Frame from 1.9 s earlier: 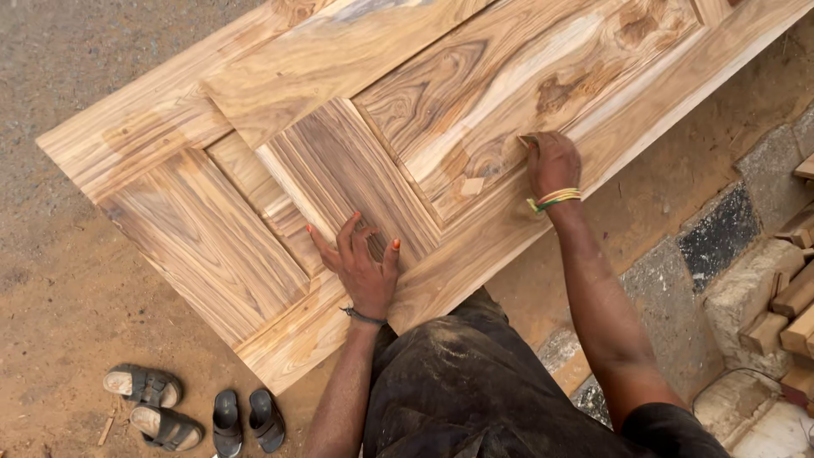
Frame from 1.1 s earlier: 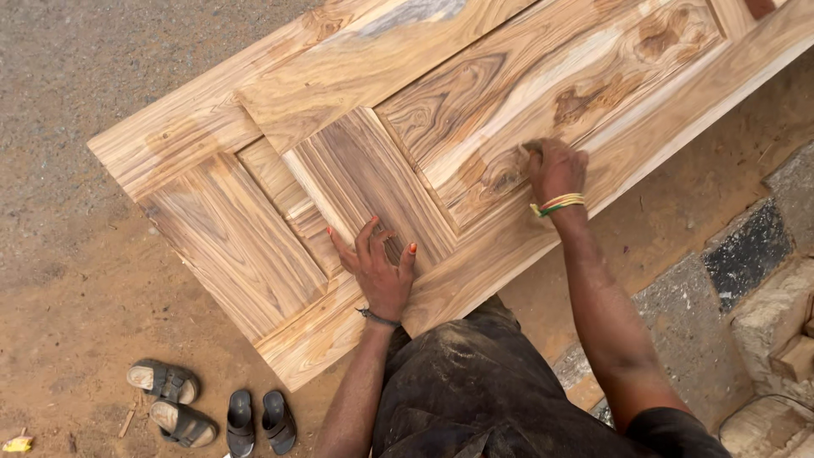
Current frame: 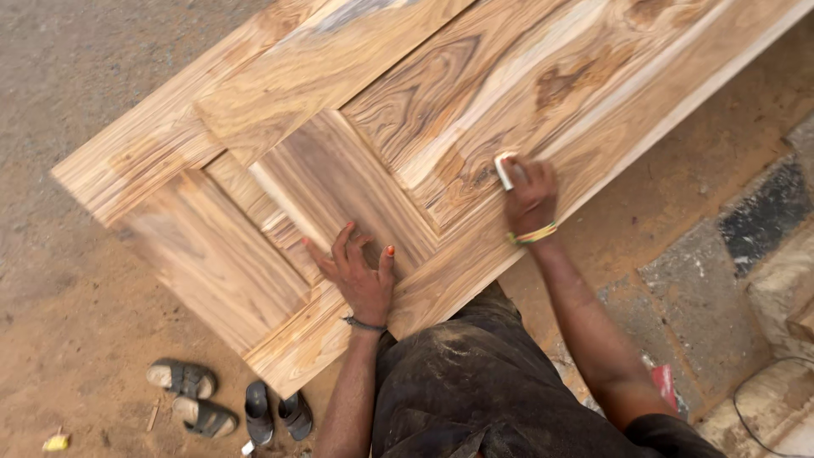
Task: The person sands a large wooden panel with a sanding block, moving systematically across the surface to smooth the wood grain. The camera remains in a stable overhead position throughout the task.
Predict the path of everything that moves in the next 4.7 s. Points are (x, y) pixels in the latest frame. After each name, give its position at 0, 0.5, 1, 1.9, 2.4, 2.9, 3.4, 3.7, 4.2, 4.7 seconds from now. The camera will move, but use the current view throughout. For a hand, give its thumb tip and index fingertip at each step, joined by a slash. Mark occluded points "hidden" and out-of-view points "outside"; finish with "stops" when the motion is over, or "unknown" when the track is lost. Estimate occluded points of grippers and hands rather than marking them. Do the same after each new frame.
small metal putty scraper: (506, 170) (542, 131) (479, 191) (474, 197) (604, 101) (538, 52) (563, 8) outside outside outside
left hand: (393, 246)/(369, 240) (394, 247)/(372, 239) (395, 248)/(371, 238) (391, 250)/(369, 244) (409, 235)/(381, 230) (423, 207)/(382, 210) (382, 222)/(365, 231) (369, 205)/(352, 219) unknown
right hand: (507, 178)/(503, 160) (542, 139)/(537, 134) (488, 200)/(485, 190) (479, 199)/(474, 190) (605, 95)/(598, 91) (539, 51)/(533, 44) (569, 7)/outside outside outside outside

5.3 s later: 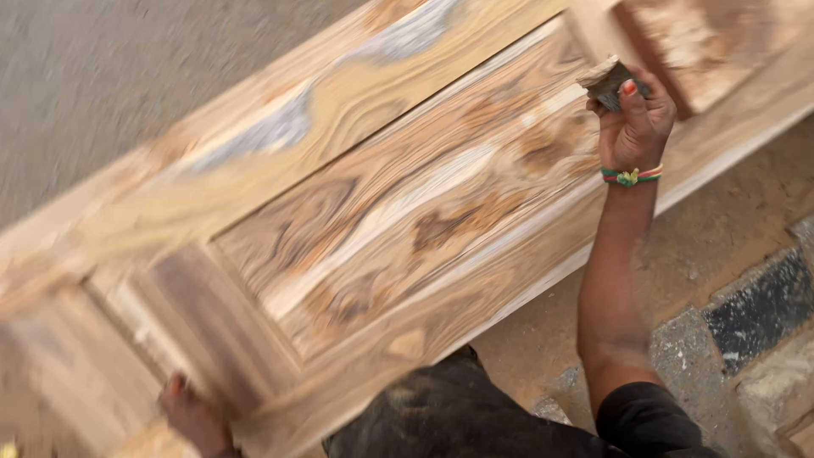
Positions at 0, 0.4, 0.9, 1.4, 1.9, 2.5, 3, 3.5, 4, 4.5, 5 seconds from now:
small metal putty scraper: (608, 84) (394, 171) (187, 254) (84, 293) (86, 280) (109, 281) (135, 249) (173, 243) (198, 221) (97, 226) (95, 278)
left hand: (172, 381)/(182, 378) (202, 376)/(223, 359) (121, 401)/(119, 379) (110, 405)/(106, 388) (102, 409)/(105, 389) (103, 408)/(102, 388) (105, 404)/(101, 388) (102, 403)/(95, 390) (113, 396)/(102, 384) (120, 394)/(96, 392) (134, 373)/(115, 383)
right hand: (633, 89)/(628, 70) (408, 171)/(408, 152) (199, 258)/(186, 252) (101, 299)/(77, 295) (97, 287)/(88, 284) (112, 282)/(109, 280) (139, 250)/(137, 250) (178, 246)/(176, 243) (202, 218)/(195, 220) (105, 225)/(98, 232) (94, 269)/(94, 279)

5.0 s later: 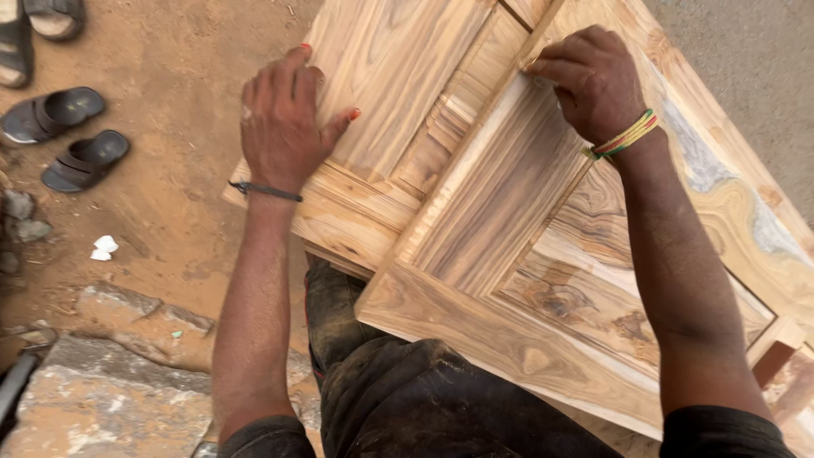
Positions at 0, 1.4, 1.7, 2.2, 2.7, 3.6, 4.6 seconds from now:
small metal putty scraper: (532, 67) (625, 73) (592, 81) (627, 82) (665, 116) (560, 4) (556, 27)
left hand: (358, 110)/(312, 81) (355, 91)/(308, 64) (353, 92)/(305, 63) (350, 95)/(305, 63) (350, 93)/(303, 64) (349, 100)/(302, 69) (347, 101)/(301, 70)
right hand: (551, 70)/(535, 70) (629, 82)/(632, 67) (587, 87)/(585, 70) (643, 89)/(638, 78) (692, 110)/(675, 117) (578, 11)/(566, 7) (570, 26)/(555, 29)

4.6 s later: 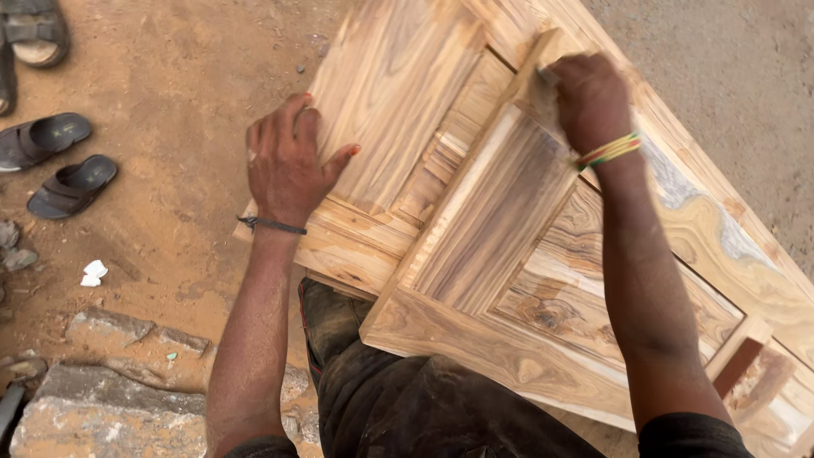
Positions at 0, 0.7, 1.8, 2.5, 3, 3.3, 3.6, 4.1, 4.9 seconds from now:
small metal putty scraper: (544, 79) (594, 77) (593, 109) (601, 114) (590, 182) (635, 222) (615, 270) (516, 326) (438, 297)
left hand: (357, 145)/(313, 117) (357, 149)/(312, 125) (355, 148)/(313, 131) (361, 150)/(313, 136) (368, 138)/(321, 118) (363, 136)/(324, 116) (368, 142)/(325, 123) (398, 158)/(355, 124) (395, 154)/(362, 122)
right hand: (557, 79)/(543, 80) (612, 78)/(596, 81) (615, 103)/(598, 105) (618, 109)/(601, 121) (606, 180)/(591, 182) (643, 221)/(631, 217) (626, 273)/(621, 260) (514, 327)/(517, 314) (439, 313)/(438, 294)

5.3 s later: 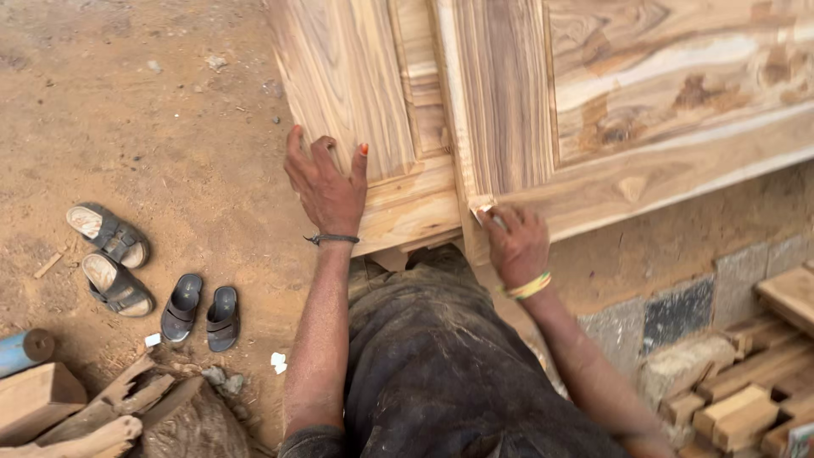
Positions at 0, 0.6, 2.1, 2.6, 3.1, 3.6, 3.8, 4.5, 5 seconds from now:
small metal putty scraper: (483, 210) (505, 213) (577, 169) (495, 197) (453, 217) (558, 209) (559, 210) (539, 181) (554, 196)
left hand: (364, 144)/(329, 142) (369, 147)/(333, 144) (367, 148)/(335, 142) (367, 154)/(336, 150) (370, 160)/(338, 157) (362, 155)/(332, 152) (350, 163)/(324, 158) (364, 155)/(340, 148) (366, 154)/(341, 147)
right hand: (490, 215)/(479, 203) (513, 215)/(503, 203) (578, 171)/(578, 165) (497, 201)/(501, 191) (446, 229)/(447, 228) (560, 206)/(548, 196) (557, 204)/(558, 195) (538, 193)/(542, 169) (551, 192)/(550, 185)

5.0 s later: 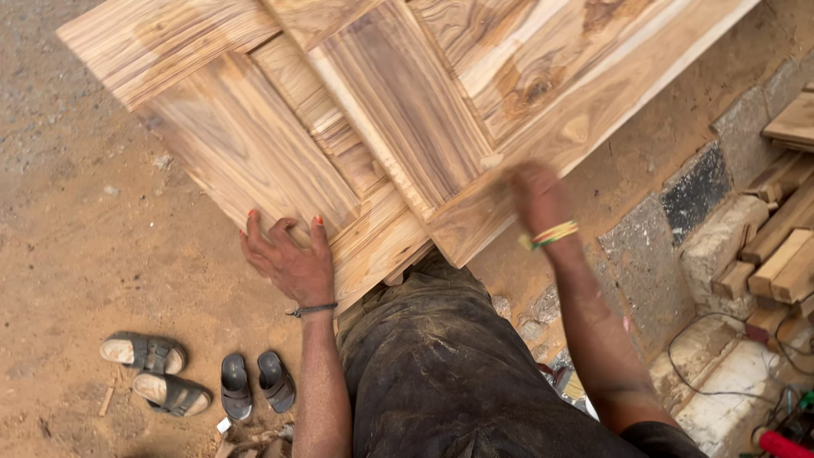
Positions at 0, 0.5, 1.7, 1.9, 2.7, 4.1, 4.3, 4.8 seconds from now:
small metal putty scraper: (514, 178) (482, 166) (490, 190) (479, 213) (477, 209) (488, 180) (450, 217) (479, 180)
right hand: (510, 176)/(507, 168) (482, 170)/(482, 162) (489, 188)/(488, 176) (483, 215)/(478, 204) (486, 204)/(483, 195) (485, 185)/(483, 180) (449, 225)/(450, 216) (475, 183)/(468, 178)

